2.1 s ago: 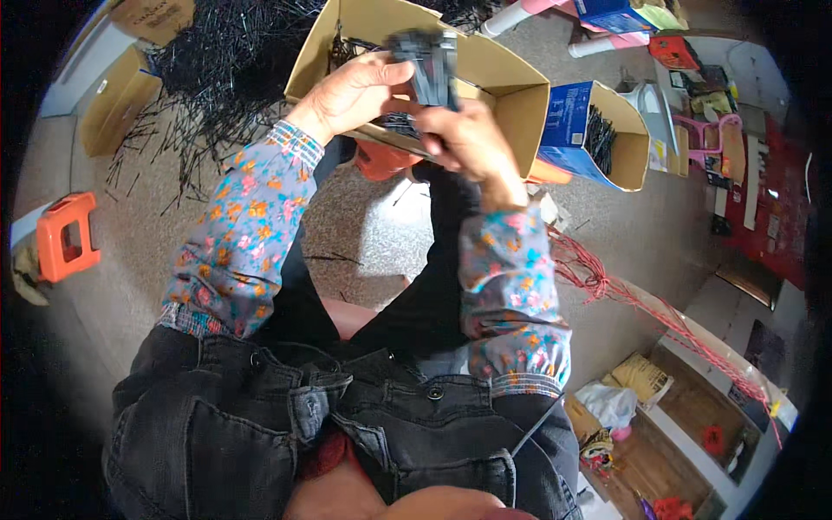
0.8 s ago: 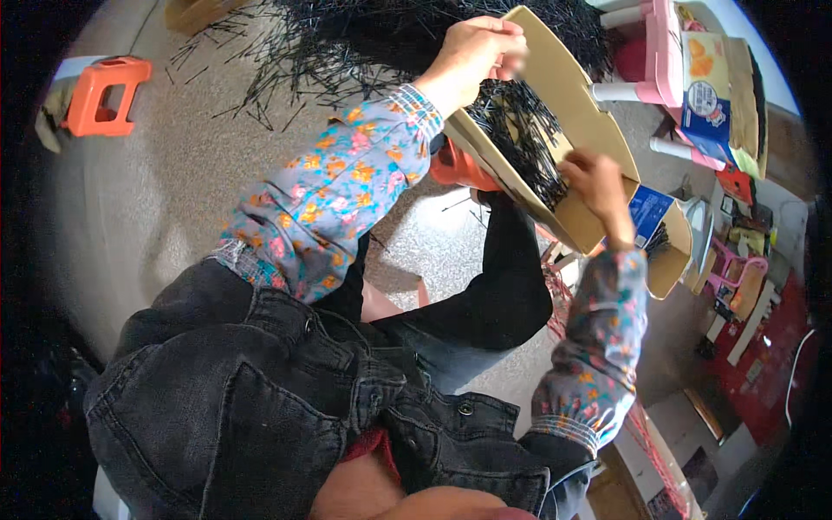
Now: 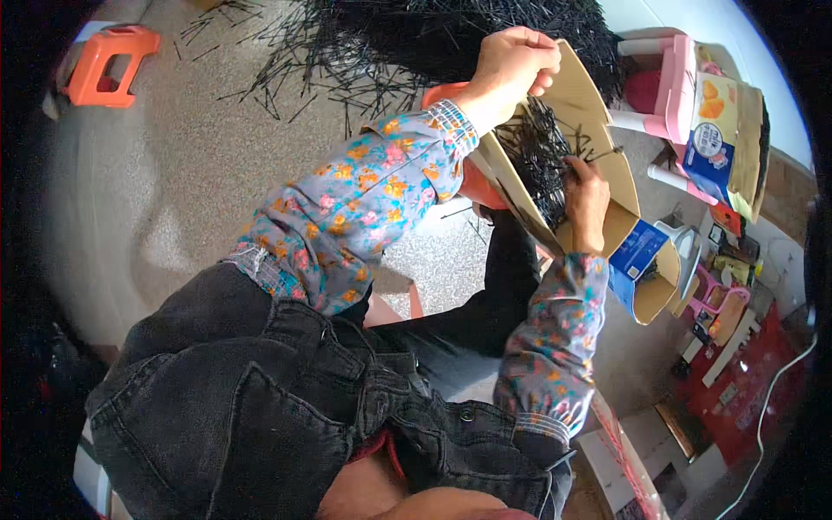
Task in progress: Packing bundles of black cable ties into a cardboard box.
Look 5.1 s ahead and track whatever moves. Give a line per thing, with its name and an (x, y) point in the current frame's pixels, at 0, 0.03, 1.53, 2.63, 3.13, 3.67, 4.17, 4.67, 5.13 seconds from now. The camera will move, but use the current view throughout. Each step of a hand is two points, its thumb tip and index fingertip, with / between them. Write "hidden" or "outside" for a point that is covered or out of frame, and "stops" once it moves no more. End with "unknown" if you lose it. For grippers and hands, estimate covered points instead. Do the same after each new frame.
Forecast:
bundle of black cable ties: hidden hidden (588, 167) hidden hidden hidden hidden (575, 117) (585, 135)
left hand: (558, 54)/(555, 50) (561, 58)/(557, 55) (573, 93)/(572, 98) (582, 82)/(584, 90) (598, 136)/(593, 140) (599, 157)/(588, 162) (604, 129)/(601, 142) (594, 120)/(594, 136) (602, 155)/(597, 165)
right hand: (570, 173)/(566, 158) (576, 178)/(575, 162) (575, 190)/(580, 162) (564, 150)/(558, 137) (572, 159)/(563, 150) (578, 180)/(567, 174) (591, 202)/(579, 200) (595, 214)/(587, 221) (589, 220)/(579, 226)

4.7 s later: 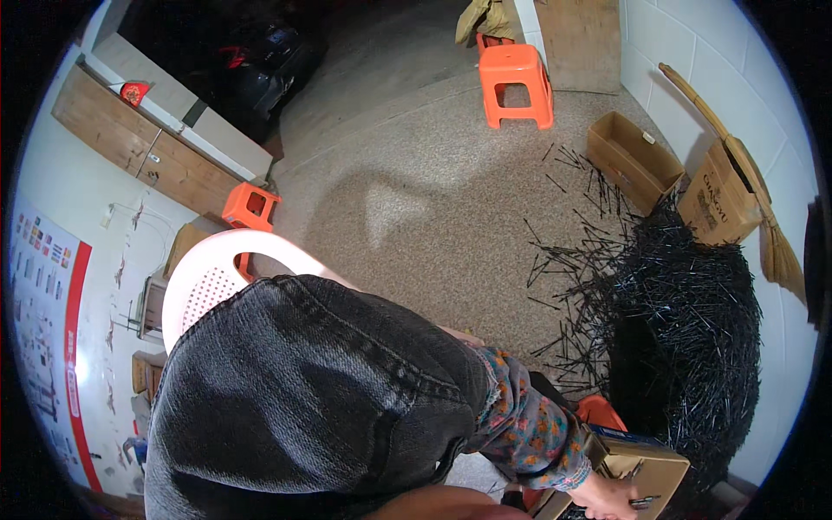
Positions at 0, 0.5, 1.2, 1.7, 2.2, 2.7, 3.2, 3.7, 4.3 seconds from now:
bundle of black cable ties: (637, 502) (627, 517) (636, 497) (643, 481) (628, 501) (641, 480) (632, 500) (636, 469) (649, 455)
left hand: (643, 513)/outside outside (651, 498)/(638, 510) (642, 510)/(634, 516) outside (654, 486)/(642, 499) outside (669, 464)/(655, 478) (676, 454)/(661, 468)
right hand: outside outside outside outside outside outside/(604, 519) outside/(601, 516) outside (609, 477)/(613, 481)

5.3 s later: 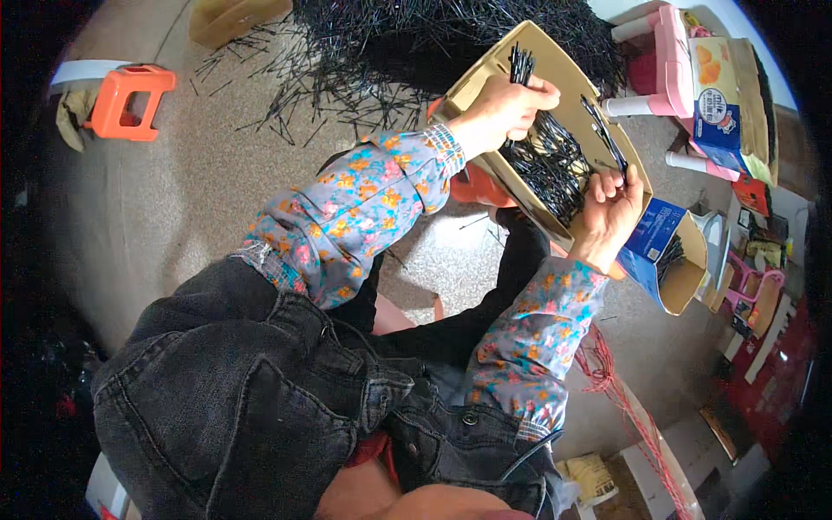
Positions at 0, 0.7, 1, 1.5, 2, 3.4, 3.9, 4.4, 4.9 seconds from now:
bundle of black cable ties: (517, 91) (539, 129) (534, 107) (546, 95) (537, 88) (527, 85) (523, 80) stops
small handful of black cable ties: (608, 140) (614, 132) (577, 116) (561, 110) (570, 125) (588, 122) (584, 120) (581, 118) (577, 114)
left hand: (556, 102)/(555, 101) (571, 145)/(582, 138) (572, 117)/(574, 120) (565, 106)/(576, 108) (562, 113)/(560, 109) (566, 111)/(563, 103) (564, 90)/(567, 91) (559, 96)/(562, 98) (551, 81)/(552, 88)
right hand: (636, 169)/(627, 174) (623, 157)/(625, 164) (591, 147)/(595, 155) (557, 132)/(556, 128) (571, 138)/(559, 135) (594, 143)/(583, 143) (590, 141)/(580, 140) (588, 140)/(576, 140) (585, 139)/(575, 131)

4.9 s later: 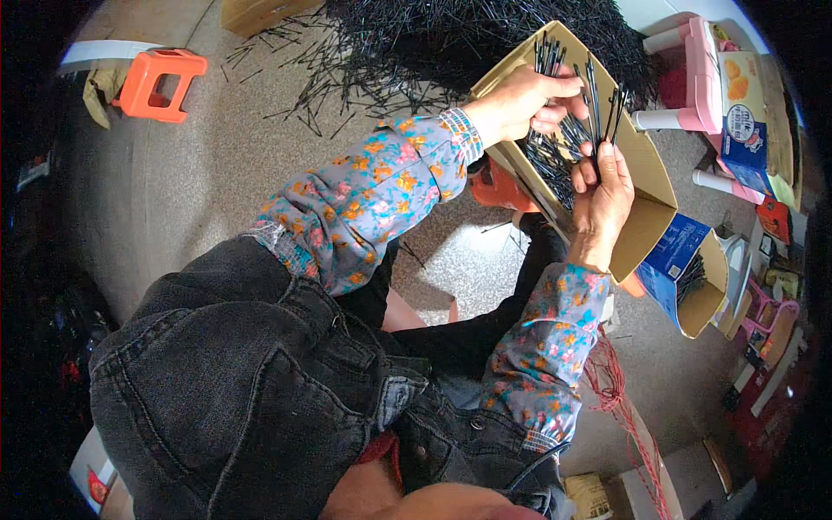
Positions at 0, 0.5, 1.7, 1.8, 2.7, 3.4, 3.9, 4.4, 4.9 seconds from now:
bundle of black cable ties: (545, 81) (535, 83) (553, 87) (552, 89) (554, 90) (550, 93) (555, 99) (551, 97) (541, 92)
small handful of black cable ties: (602, 120) (622, 135) hidden hidden hidden hidden hidden hidden hidden
left hand: (577, 84)/(577, 91) (557, 51)/(567, 67) (582, 87)/(591, 104) (579, 85)/(590, 101) (570, 68)/(584, 87) (566, 70)/(575, 96) (577, 85)/(580, 109) (576, 82)/(586, 103) (575, 78)/(590, 96)
right hand: (609, 146)/(600, 138) (627, 160)/(620, 154) (611, 151)/(598, 147) (616, 153)/(600, 148) (620, 154)/(607, 155) (618, 169)/(615, 166) (598, 157)/(601, 143) (598, 159)/(594, 152) (640, 174)/(635, 170)

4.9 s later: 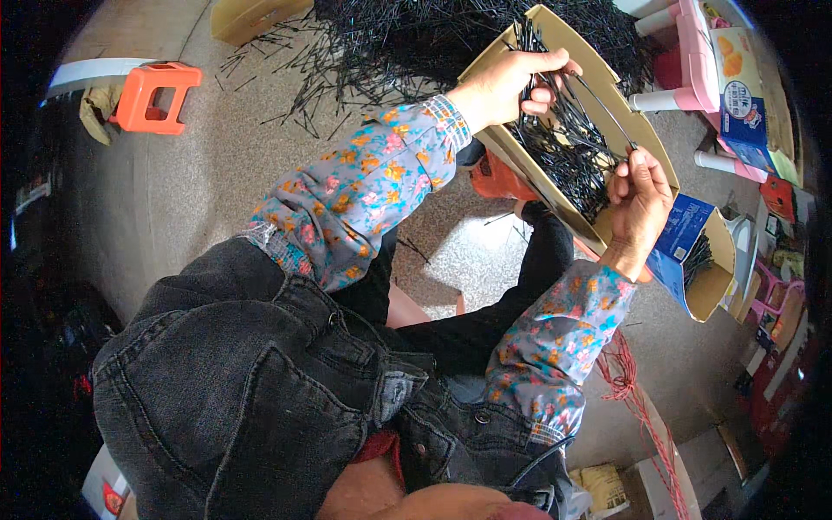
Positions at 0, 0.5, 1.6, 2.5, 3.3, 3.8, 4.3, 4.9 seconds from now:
bundle of black cable ties: (530, 75) (542, 81) (555, 95) (503, 27) (543, 64) (564, 85) (559, 88) (550, 78)
small handful of black cable ties: hidden hidden hidden hidden (618, 124) (605, 123) (603, 119) (597, 121)
left hand: (563, 58)/(580, 76) (571, 58)/(585, 89) (574, 77)/(594, 93) (527, 8)/(540, 22) (580, 72)/(575, 73) (600, 116)/(590, 110) (594, 111)/(580, 107) (587, 88)/(572, 94)
right hand: (638, 153)/(633, 149) (641, 167)/(635, 160) (609, 133)/(606, 128) (517, 144)/(526, 104) (628, 127)/(612, 128) (603, 114)/(593, 112) (594, 111)/(592, 107) (590, 120)/(588, 115)

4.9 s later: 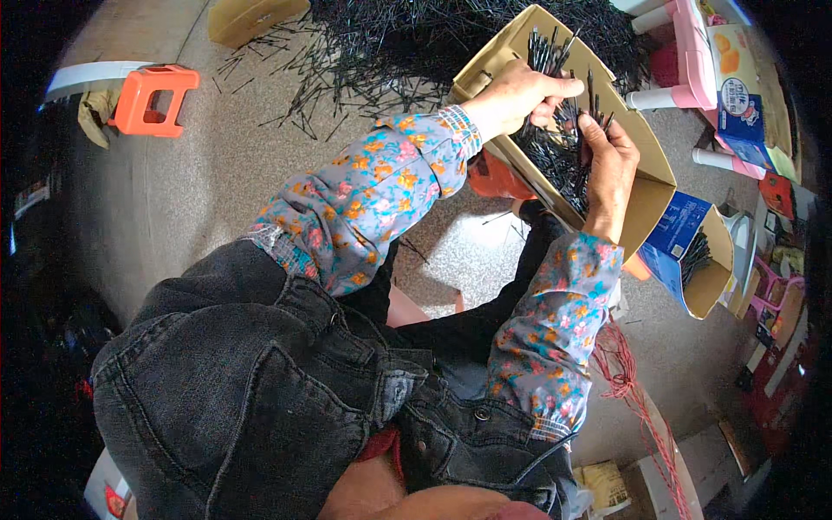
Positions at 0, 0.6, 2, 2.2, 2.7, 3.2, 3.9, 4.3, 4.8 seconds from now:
bundle of black cable ties: (543, 78) (521, 66) (547, 75) (553, 76) (524, 68) (533, 74) (555, 89) (544, 77) (531, 70)
small handful of black cable ties: (591, 120) (608, 117) (609, 116) (596, 114) (593, 121) (614, 131) (600, 118) (597, 127) (625, 156)
left hand: (580, 87)/(566, 94) (556, 58)/(565, 61) (582, 90)/(583, 94) (592, 96)/(591, 100) (552, 46)/(572, 60) (557, 51)/(572, 74) (591, 106)/(583, 106) (583, 91)/(575, 90) (571, 76)/(559, 79)
right hand: (584, 119)/(582, 114) (608, 118)/(600, 116) (611, 113)/(605, 114) (592, 112)/(584, 108) (591, 122)/(583, 123) (619, 129)/(609, 117) (597, 120)/(592, 104) (594, 122)/(581, 117) (662, 139)/(641, 125)

